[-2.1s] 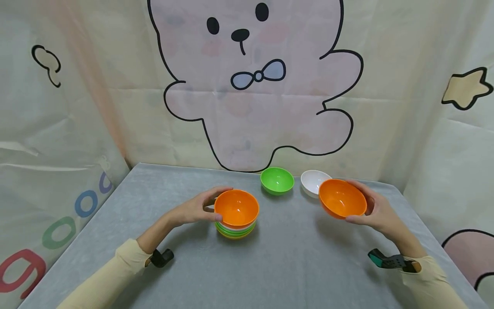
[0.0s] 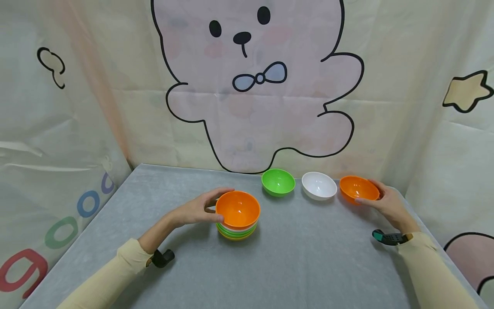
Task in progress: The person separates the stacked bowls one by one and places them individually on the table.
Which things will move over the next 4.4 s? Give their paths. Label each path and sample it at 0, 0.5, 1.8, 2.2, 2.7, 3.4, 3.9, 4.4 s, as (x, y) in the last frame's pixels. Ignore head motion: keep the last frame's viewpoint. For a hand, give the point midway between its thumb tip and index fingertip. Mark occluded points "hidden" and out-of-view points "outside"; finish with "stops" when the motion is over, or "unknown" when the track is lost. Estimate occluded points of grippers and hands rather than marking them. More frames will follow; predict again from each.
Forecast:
right hand: (367, 190) (364, 190) (380, 185) (367, 182) (347, 186) (328, 189) (308, 189) (290, 194)

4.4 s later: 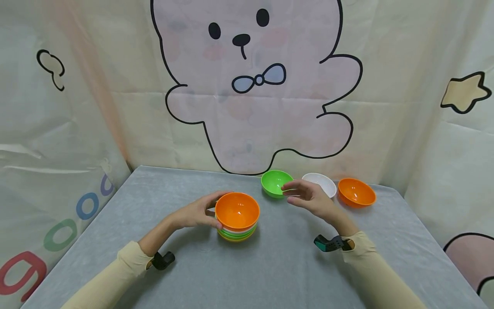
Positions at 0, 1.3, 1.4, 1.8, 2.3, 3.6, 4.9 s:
orange plastic bowl: (237, 211) (237, 211) (237, 211) (237, 211) (237, 211) (242, 206) (289, 197)
right hand: (290, 195) (260, 205) (257, 206) (249, 208) (244, 209) (249, 205) (296, 196)

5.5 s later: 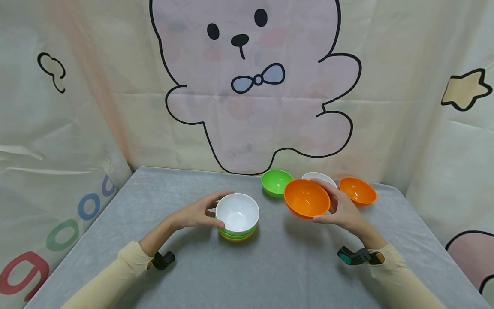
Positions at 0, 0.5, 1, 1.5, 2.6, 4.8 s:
orange plastic bowl: (307, 199) (323, 201) (346, 202) (367, 204) (405, 199) (398, 201)
right hand: (315, 199) (332, 201) (355, 203) (376, 205) (416, 200) (419, 199)

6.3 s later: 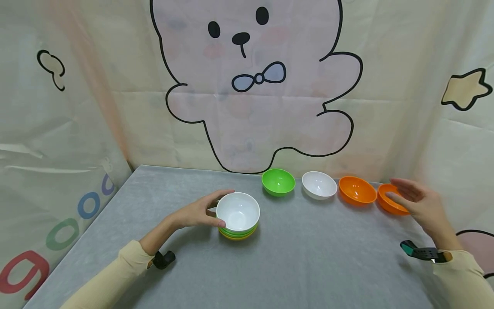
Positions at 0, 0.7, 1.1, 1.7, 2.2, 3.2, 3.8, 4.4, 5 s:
right hand: (395, 189) (348, 187) (324, 188) (304, 189) (286, 191) (263, 207) (246, 210) (243, 211) (248, 206)

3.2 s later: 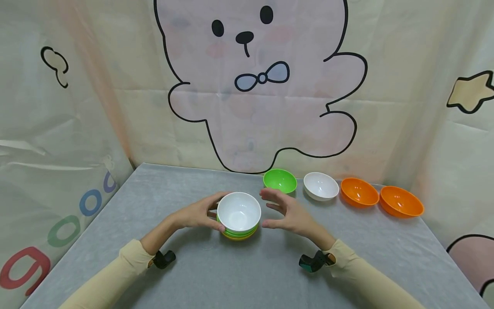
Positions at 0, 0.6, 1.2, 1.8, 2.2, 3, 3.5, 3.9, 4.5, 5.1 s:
white plastic bowl: (239, 211) (239, 211) (239, 212) (244, 207) (259, 198) (298, 194) (310, 202) (329, 208) (356, 211) (396, 223)
right hand: (265, 207) (248, 211) (245, 211) (250, 207) (266, 198) (305, 195) (318, 202) (336, 209) (363, 212) (403, 222)

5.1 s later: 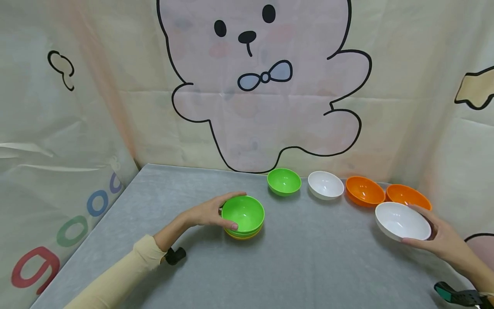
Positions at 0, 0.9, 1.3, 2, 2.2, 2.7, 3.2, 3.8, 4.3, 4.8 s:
white plastic bowl: (402, 222) (426, 238) stops
right hand: (410, 222) (434, 234) (437, 236) (438, 210) (428, 205) (385, 201) (342, 195) (312, 196) (289, 200) (267, 204)

